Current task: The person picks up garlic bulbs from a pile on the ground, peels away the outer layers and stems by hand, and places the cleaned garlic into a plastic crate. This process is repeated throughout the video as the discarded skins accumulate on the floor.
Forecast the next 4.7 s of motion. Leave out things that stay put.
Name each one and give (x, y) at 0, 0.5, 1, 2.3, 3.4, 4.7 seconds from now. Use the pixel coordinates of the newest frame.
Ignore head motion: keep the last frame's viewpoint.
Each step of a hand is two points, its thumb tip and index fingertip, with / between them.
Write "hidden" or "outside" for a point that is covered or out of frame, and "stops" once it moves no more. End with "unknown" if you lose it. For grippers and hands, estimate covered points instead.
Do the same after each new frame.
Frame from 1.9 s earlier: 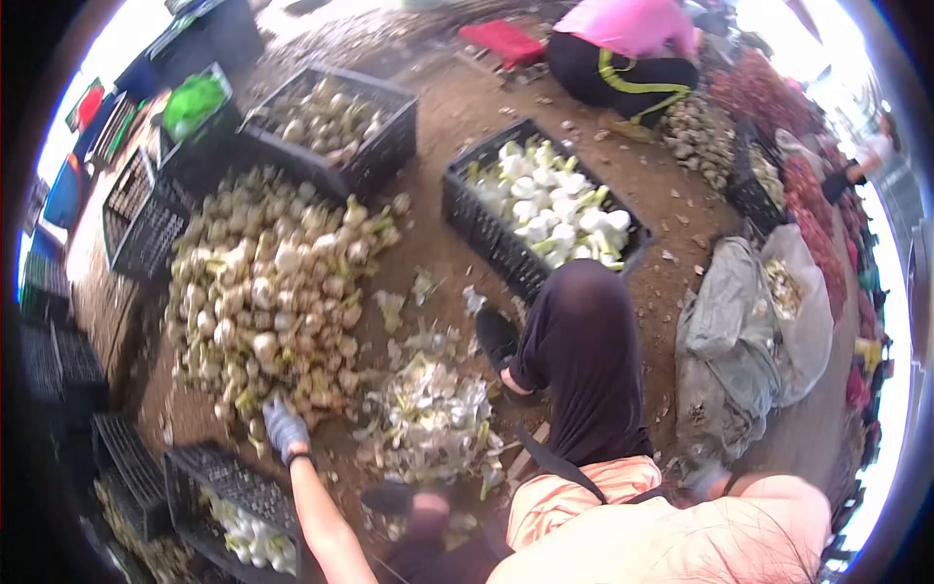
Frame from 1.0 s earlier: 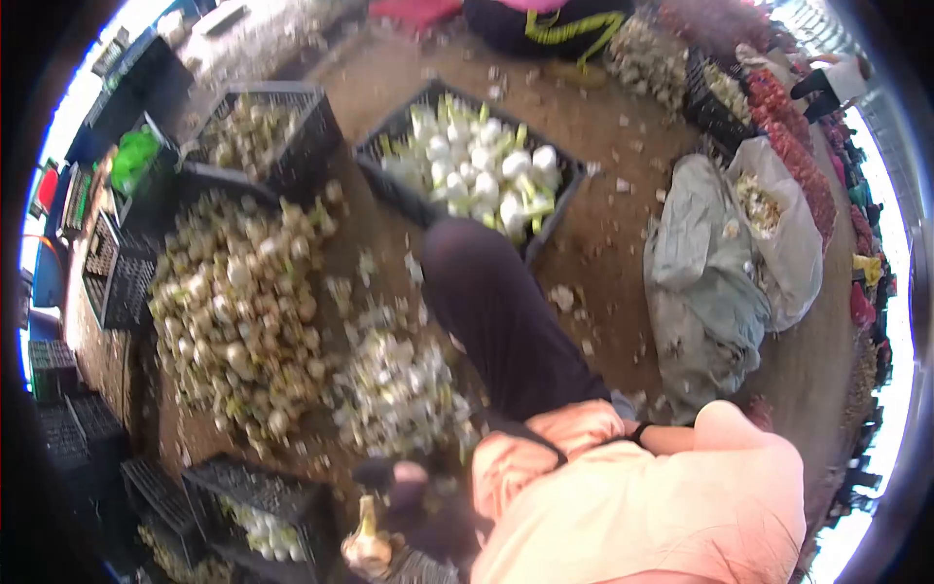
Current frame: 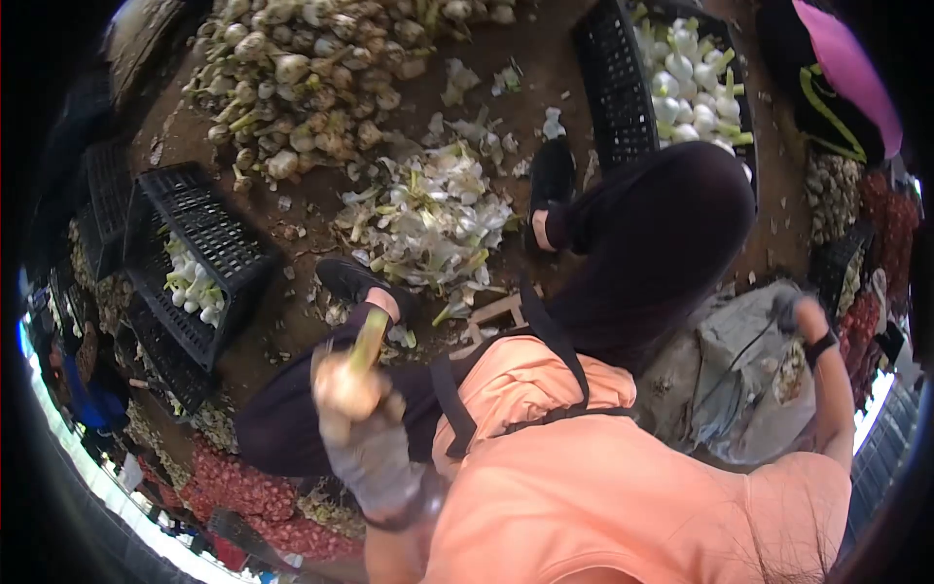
garlic bulb with stem: (350, 385) (429, 228) (465, 264) (447, 282) (407, 292) (407, 281)
left hand: (324, 401)/(330, 355) (413, 247)/(420, 213) (477, 300)/(443, 239) (399, 286)/(444, 274) (380, 302)/(385, 272) (379, 295)/(371, 267)
right hand: (777, 318)/(778, 315) (655, 338)/(628, 332) (489, 239)/(478, 222) (478, 250)/(468, 247) (453, 237)/(443, 221) (462, 232)/(450, 221)

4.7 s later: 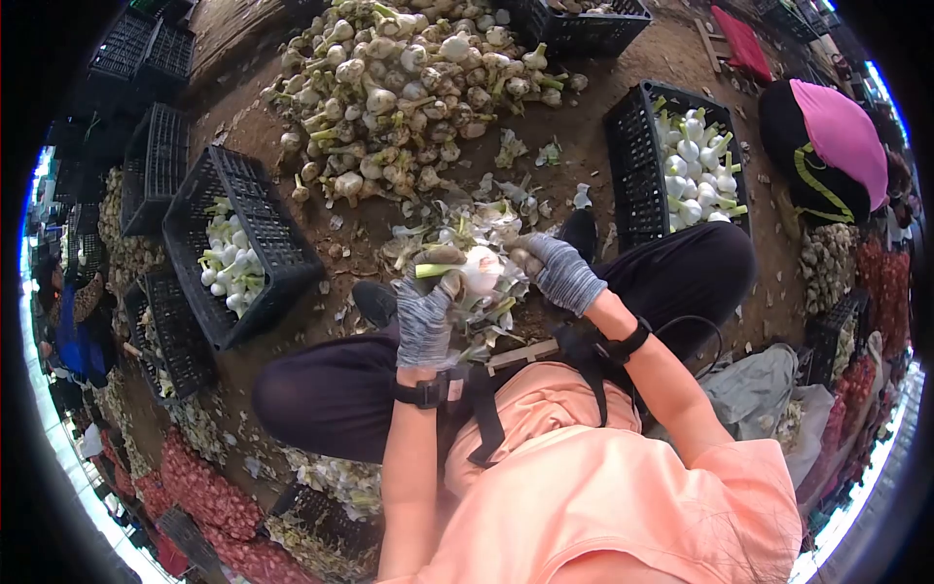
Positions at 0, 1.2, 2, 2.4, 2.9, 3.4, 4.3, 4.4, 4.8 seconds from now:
garlic bulb with stem: (480, 270) (457, 255) (463, 287) (435, 275) (415, 219) hidden hidden hidden hidden
garlic bulb with stem: hidden hidden hidden hidden hidden hidden (447, 197) (458, 207) (477, 233)
left hand: (457, 276)/(451, 256) (438, 267)/(446, 252) (436, 293)/(439, 292) (400, 277)/(396, 274) (390, 217)/(382, 210) (478, 249)/(469, 222) (465, 221)/(442, 180) (481, 232)/(450, 185) (502, 261)/(468, 209)
right hand: (519, 253)/(509, 243) (511, 256)/(505, 237) (518, 250)/(517, 223) (482, 253)/(473, 251) (422, 212)/(418, 202) (639, 126)/(612, 120) (479, 179)/(473, 171) (488, 190)/(483, 182) (499, 218)/(496, 214)

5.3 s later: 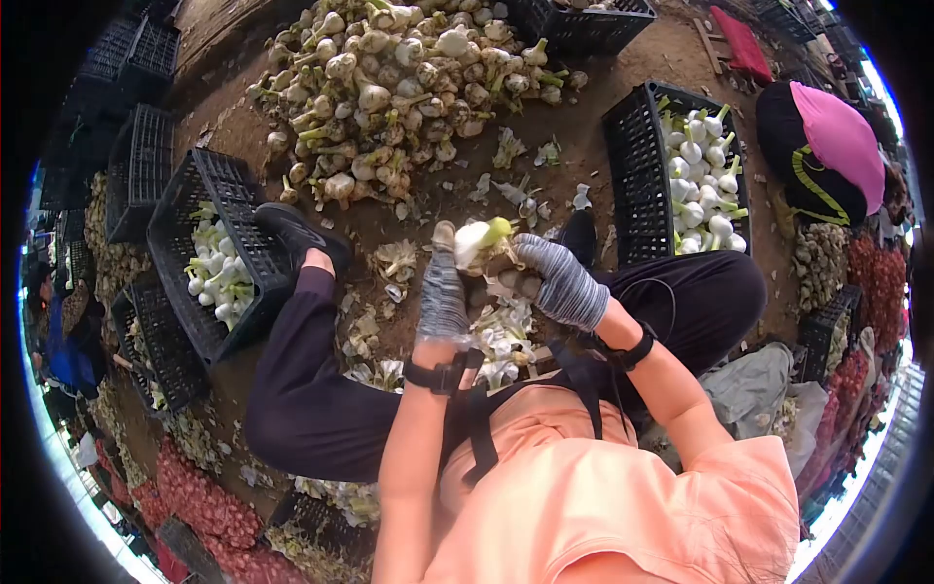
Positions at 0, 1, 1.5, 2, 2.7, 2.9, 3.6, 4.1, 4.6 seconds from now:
garlic bulb with stem: (476, 244) (479, 255) (485, 275) (468, 253) (457, 262) (428, 269) (671, 165) hidden hidden
garlic bulb with stem: hidden hidden hidden hidden hidden (339, 180) (339, 181) (393, 197) (462, 257)
left hand: (441, 226)/(482, 246) (469, 249)/(464, 225) (473, 285)/(477, 244) (479, 270)/(458, 238) (427, 263)/(442, 247) (393, 252)/(415, 242) (355, 192)/(324, 170) (376, 176)/(393, 186) (426, 240)/(451, 230)
right hand: (506, 275)/(501, 252) (504, 251)/(500, 231) (520, 239)/(521, 214) (498, 267)/(494, 252) (499, 261)/(497, 249) (498, 274)/(494, 258) (687, 182)/(672, 163) (469, 222)/(469, 224) (482, 240)/(477, 230)

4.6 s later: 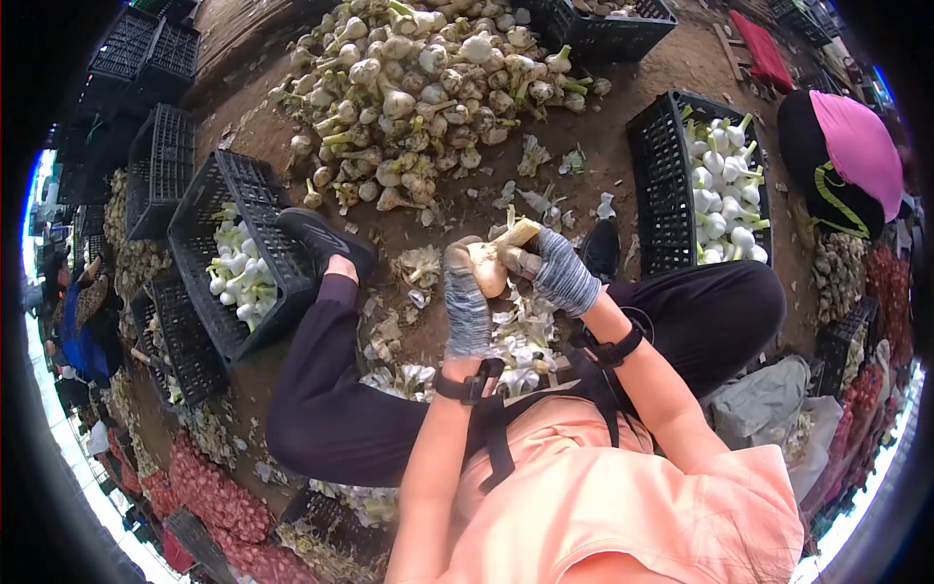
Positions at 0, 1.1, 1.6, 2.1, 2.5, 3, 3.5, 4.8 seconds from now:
garlic bulb with stem: (487, 269) (506, 271) (505, 288) (480, 261) (486, 265) (491, 268) (456, 262) hidden
left hand: (452, 251)/(477, 241) (507, 282)/(485, 250) (487, 262)/(484, 262) (469, 262)/(469, 239) (471, 257)/(464, 237) (493, 271)/(483, 249) (428, 264)/(446, 250) (442, 193)/(421, 175)
right hand: (507, 252)/(502, 241) (527, 285)/(521, 264) (529, 256)/(519, 260) (525, 300)/(514, 285) (499, 252)/(510, 237) (517, 267)/(513, 245) (542, 296)/(532, 286) (566, 203)/(566, 188)

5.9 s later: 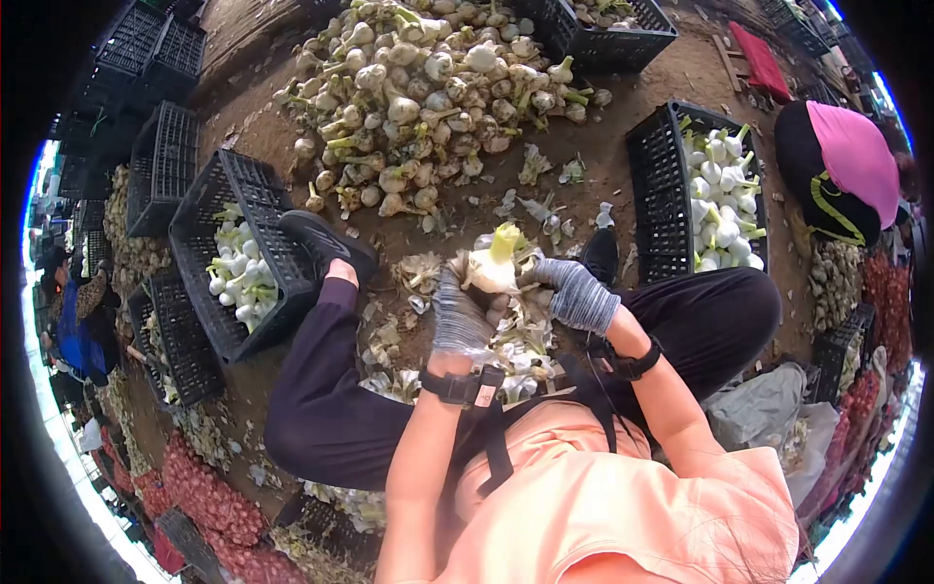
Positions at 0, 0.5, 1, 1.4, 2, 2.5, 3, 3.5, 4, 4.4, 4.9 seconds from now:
garlic bulb with stem: (493, 269) (471, 268) (497, 280) (482, 276) (496, 288) (507, 286) (508, 288) (504, 291) (502, 288) (497, 283) (505, 291)
left hand: (459, 253)/(495, 260) (435, 262)/(473, 251) (479, 286)/(493, 257) (459, 283)/(482, 260) (473, 282)/(490, 262) (489, 281)/(497, 261) (493, 283)/(493, 255) (507, 301)/(491, 263) (507, 294)/(493, 269) (510, 295)/(494, 265) (510, 295)/(501, 268)
right hand: (529, 296)/(521, 283) (528, 288)/(518, 266) (521, 271)/(509, 254) (529, 265)/(523, 238) (521, 289)/(509, 270) (522, 276)/(516, 267) (536, 270)/(527, 251) (536, 263)/(533, 248) (531, 274)/(521, 257) (530, 278)/(520, 241) (538, 266)/(533, 249)

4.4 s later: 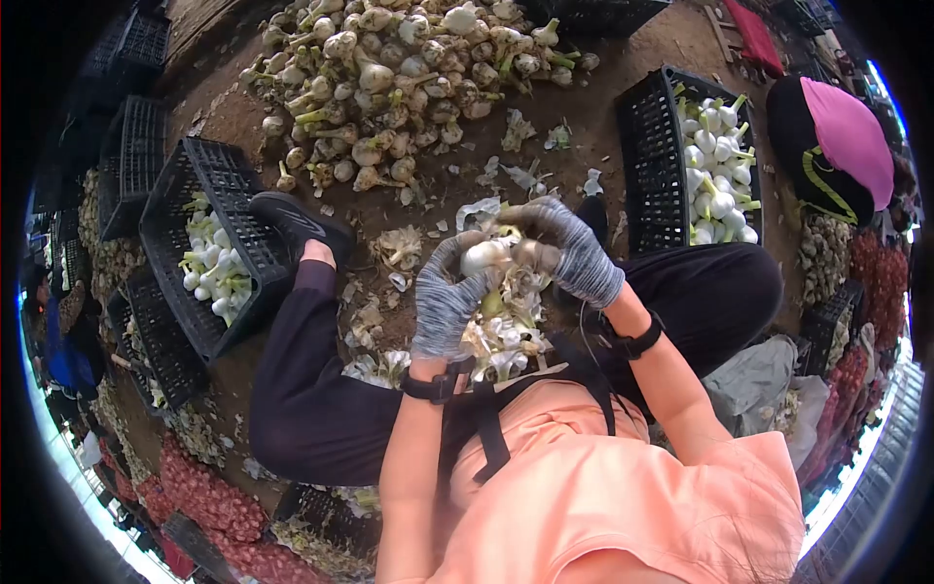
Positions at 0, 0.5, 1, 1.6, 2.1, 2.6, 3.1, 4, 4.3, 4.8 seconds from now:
garlic bulb with stem: (486, 261) (495, 270) (483, 254) (471, 251) (478, 248) (470, 248) (479, 245) hidden hidden hidden
garlic bulb with stem: (368, 178) (368, 178) (368, 178) (368, 178) (368, 178) (368, 178) (368, 178) (369, 181) (426, 200) (467, 247)
left hand: (500, 275)/(481, 241) (501, 276)/(489, 244) (453, 251)/(475, 238) (443, 257)/(461, 236) (464, 253)/(465, 230) (449, 254)/(463, 234) (465, 246)/(465, 223) (380, 178)/(356, 174) (416, 184)/(418, 184) (493, 275)/(447, 222)
right hand: (522, 255)/(510, 215) (530, 241)/(524, 222) (514, 236)/(508, 225) (508, 234)/(510, 231) (498, 245)/(503, 229) (523, 245)/(527, 231) (505, 235)/(504, 225) (486, 240)/(489, 235) (464, 208)/(470, 189) (492, 231)/(484, 229)

